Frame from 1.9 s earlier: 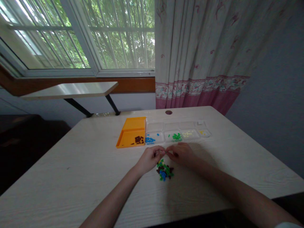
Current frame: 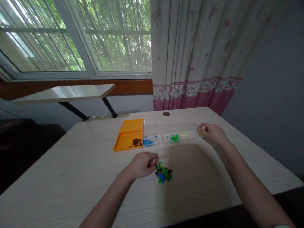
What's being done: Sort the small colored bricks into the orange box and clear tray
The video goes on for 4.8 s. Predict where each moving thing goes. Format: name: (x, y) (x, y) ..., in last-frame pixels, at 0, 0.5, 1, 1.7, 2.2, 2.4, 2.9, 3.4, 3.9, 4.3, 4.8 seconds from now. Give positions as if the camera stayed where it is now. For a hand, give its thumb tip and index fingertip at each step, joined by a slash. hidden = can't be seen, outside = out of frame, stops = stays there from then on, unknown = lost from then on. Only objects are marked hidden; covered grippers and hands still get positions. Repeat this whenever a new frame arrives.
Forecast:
pile of mixed colored bricks: (163, 174) (163, 174) (163, 174) (163, 174) (163, 174) (163, 174) (163, 170) (162, 165) stops
tiny pale yellow brick: (199, 129) (199, 130) (182, 136) (181, 135) hidden hidden hidden hidden hidden hidden hidden
left hand: (152, 166)/(157, 165) (151, 167)/(155, 166) (151, 167)/(154, 167) (152, 166)/(154, 166) (156, 181)/(151, 169) (159, 191)/(156, 168) (165, 183)/(158, 169) (160, 179)/(152, 165) (160, 174)/(150, 165) (165, 163)/(163, 161) (165, 162)/(164, 159)
right hand: (200, 130)/(200, 129) (201, 131)/(201, 131) (185, 136)/(184, 136) (182, 136)/(181, 135) (176, 158)/(172, 150) (173, 185)/(168, 166) (167, 177)/(170, 170) (170, 173)/(173, 164) (171, 167)/(170, 165) (166, 159)/(166, 162) (166, 158)/(167, 162)

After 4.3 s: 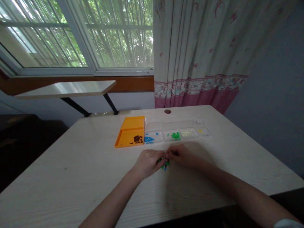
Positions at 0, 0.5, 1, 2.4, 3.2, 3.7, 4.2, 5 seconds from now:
small brown brick: hidden hidden hidden (152, 140) (140, 137) (138, 132) stops
left hand: (166, 160)/(164, 158) (165, 159)/(164, 156) (165, 158)/(164, 155) (150, 143)/(148, 140) (140, 137)/(140, 136) (161, 158)/(163, 155) (163, 157)/(164, 154) (152, 144)/(152, 140)
right hand: (167, 156)/(167, 159) (167, 155)/(168, 159) (166, 154)/(166, 157) (174, 161)/(168, 159) (173, 163)/(169, 162) (169, 154)/(168, 156) (168, 154)/(167, 156) (170, 160)/(163, 159)

